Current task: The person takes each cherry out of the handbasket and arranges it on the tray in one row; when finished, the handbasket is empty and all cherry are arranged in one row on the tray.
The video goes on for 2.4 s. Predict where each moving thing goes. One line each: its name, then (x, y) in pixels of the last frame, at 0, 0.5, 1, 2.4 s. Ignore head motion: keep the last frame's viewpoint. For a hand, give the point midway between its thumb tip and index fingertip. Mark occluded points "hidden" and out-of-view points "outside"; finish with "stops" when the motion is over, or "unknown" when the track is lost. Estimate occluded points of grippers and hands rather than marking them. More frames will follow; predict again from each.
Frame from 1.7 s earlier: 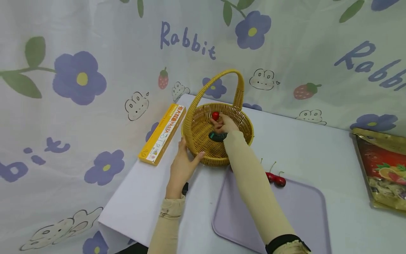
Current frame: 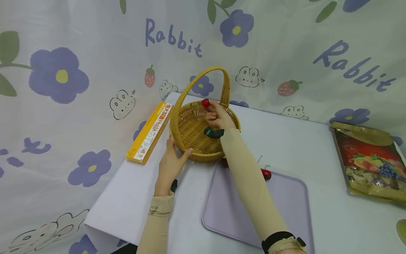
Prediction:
red cherry with stem: (206, 103) (225, 103) (261, 126) (282, 174)
right hand: (202, 100) (223, 101) (259, 124) (278, 175)

